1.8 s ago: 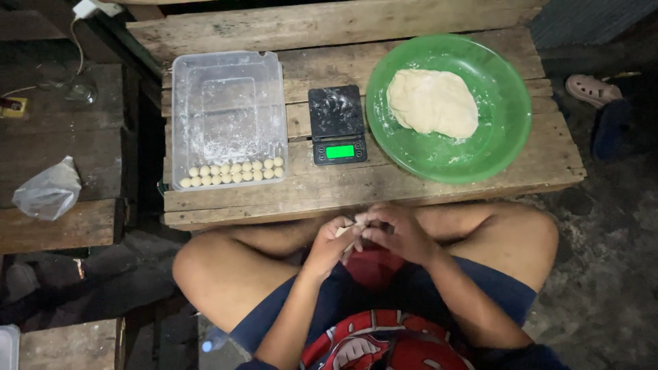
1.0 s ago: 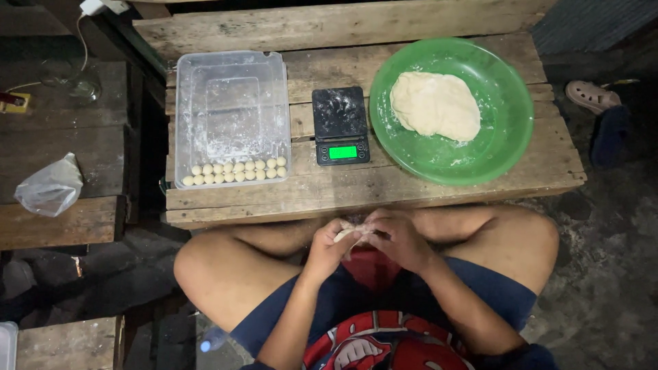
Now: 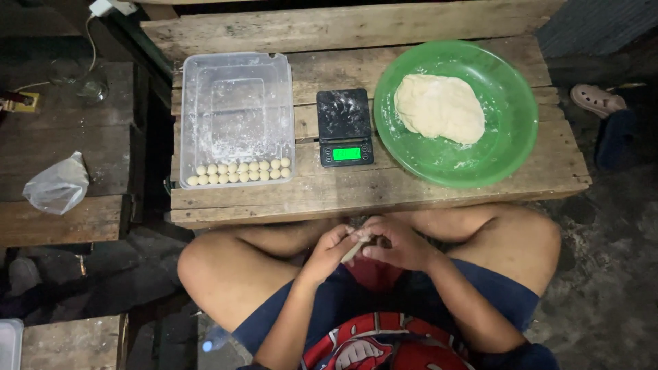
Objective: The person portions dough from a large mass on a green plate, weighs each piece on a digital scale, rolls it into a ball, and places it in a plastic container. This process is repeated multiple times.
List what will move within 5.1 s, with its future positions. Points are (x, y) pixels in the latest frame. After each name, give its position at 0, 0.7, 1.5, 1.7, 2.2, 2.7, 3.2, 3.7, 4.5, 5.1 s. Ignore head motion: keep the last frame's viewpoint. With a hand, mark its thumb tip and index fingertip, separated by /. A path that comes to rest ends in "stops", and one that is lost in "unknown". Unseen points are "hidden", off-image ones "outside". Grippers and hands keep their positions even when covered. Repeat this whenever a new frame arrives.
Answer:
larger piece of dough: (353, 250) (340, 228) (313, 213) (314, 213) (334, 226) (342, 237) (343, 235) (319, 218) (330, 222) (341, 235)
small piece of dough: hidden (360, 227) (348, 112) (343, 118) stops
left hand: (358, 236)/(358, 238) (347, 228)/(344, 226) (320, 207)/(318, 217) (319, 205)/(318, 216) (327, 209)/(327, 198) (343, 219)/(343, 218) (344, 227)/(343, 230) (327, 210)/(325, 217) (328, 210)/(326, 212) (343, 215)/(333, 205)
right hand: (360, 246)/(360, 236) (360, 231)/(360, 228) (344, 118)/(344, 102) (342, 111)/(344, 107) (335, 230)/(341, 223) (346, 236)/(348, 223) (355, 233)/(358, 237) (351, 121)/(354, 125) (353, 110)/(353, 107) (341, 234)/(353, 236)

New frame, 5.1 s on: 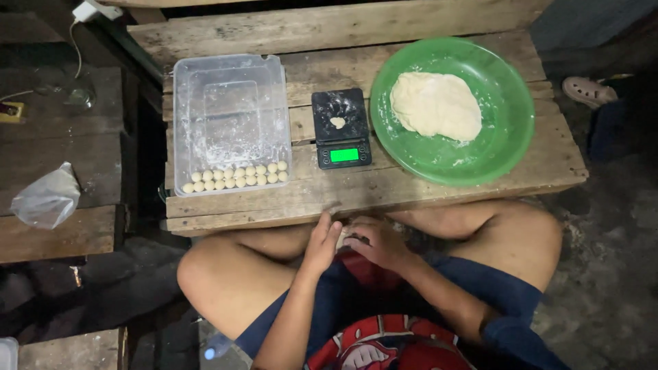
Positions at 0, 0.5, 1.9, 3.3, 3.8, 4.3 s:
larger piece of dough: (341, 238) (344, 237) (330, 228) (323, 223) (332, 231) (335, 234)
left hand: (342, 218)/(332, 208) (339, 230)/(342, 225) (341, 224)/(340, 224) (336, 219)/(334, 223) (327, 212)/(328, 207) (326, 214)/(331, 204)
right hand: (341, 238)/(353, 239) (350, 234)/(353, 230) (360, 224)/(362, 227) (341, 114)/(338, 99) (354, 142)/(371, 137) (339, 237)/(343, 219)

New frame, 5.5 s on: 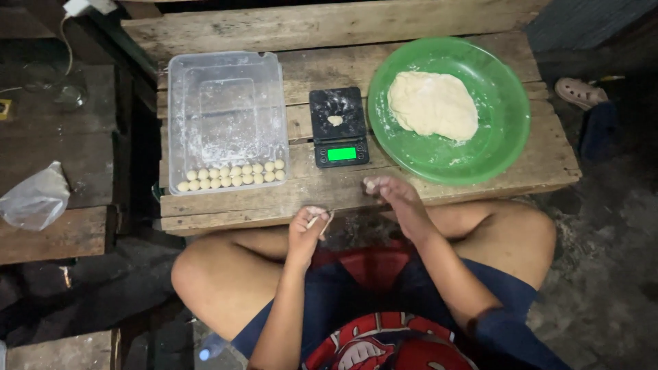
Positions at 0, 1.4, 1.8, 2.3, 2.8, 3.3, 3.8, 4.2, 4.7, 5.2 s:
larger piece of dough: (321, 223) hidden (320, 247) (318, 228) (320, 224) (352, 220) (381, 216) (380, 227) (377, 250) (396, 207)
left hand: (326, 216)/(323, 214) (264, 357)/(295, 369) (297, 223)/(333, 218) (296, 204)/(324, 203) (299, 199)/(322, 200) (391, 250)/(375, 214) (371, 242)/(357, 211) (367, 243)/(365, 208) (365, 232)/(375, 201) (408, 224)/(390, 187)
right hand: (382, 186)/(372, 181) (370, 151)/(362, 149) (336, 113)/(338, 114) (339, 105)/(337, 108) (330, 171)/(333, 147) (381, 205)/(357, 210) (387, 194)/(384, 201) (370, 239)/(371, 193) (399, 266)/(394, 199) (414, 226)/(407, 214)

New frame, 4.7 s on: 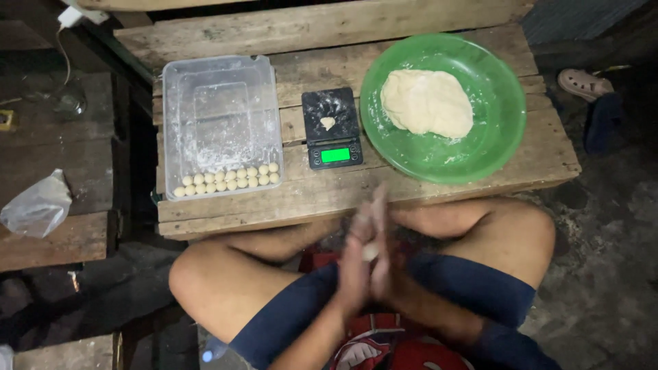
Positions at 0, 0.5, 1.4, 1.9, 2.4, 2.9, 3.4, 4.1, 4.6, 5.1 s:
larger piece of dough: (369, 252) (390, 208) (416, 153) stops
left hand: (353, 235)/(365, 204) (399, 225)/(380, 189) (309, 208)/(334, 185) (332, 216)/(337, 216) (330, 210)/(336, 213) (330, 210)/(334, 214) (328, 208)/(334, 213) (330, 207)/(334, 217) (332, 209)/(335, 215) (335, 209)/(338, 217)
right hand: (386, 269)/(383, 202) (410, 226)/(403, 214) (400, 157)/(412, 140) (350, 119)/(350, 123) (412, 119)/(411, 120) (431, 117)/(430, 109) (441, 108)/(440, 107) (456, 107)/(457, 110) (457, 108)/(473, 106) (399, 116)/(398, 106)

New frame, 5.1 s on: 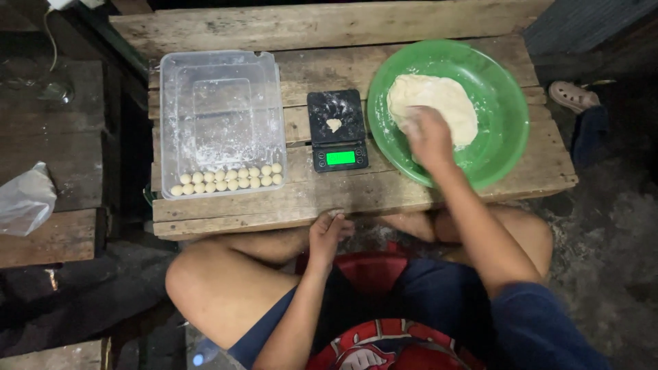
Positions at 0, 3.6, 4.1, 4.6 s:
left hand: (342, 214)/(345, 222) (413, 263)/(414, 226) (393, 249)/(388, 216) (402, 268)/(406, 247)
right hand: (409, 123)/(409, 113) (411, 343)/(399, 266) (400, 322)/(405, 272) (425, 281)/(433, 238)

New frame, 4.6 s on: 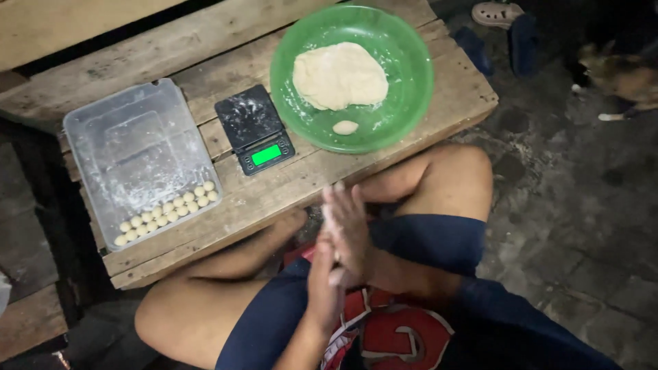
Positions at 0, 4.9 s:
left hand: (329, 242)/(336, 221) (321, 237)/(322, 204)
right hand: (332, 250)/(329, 208) (313, 232)/(314, 204)

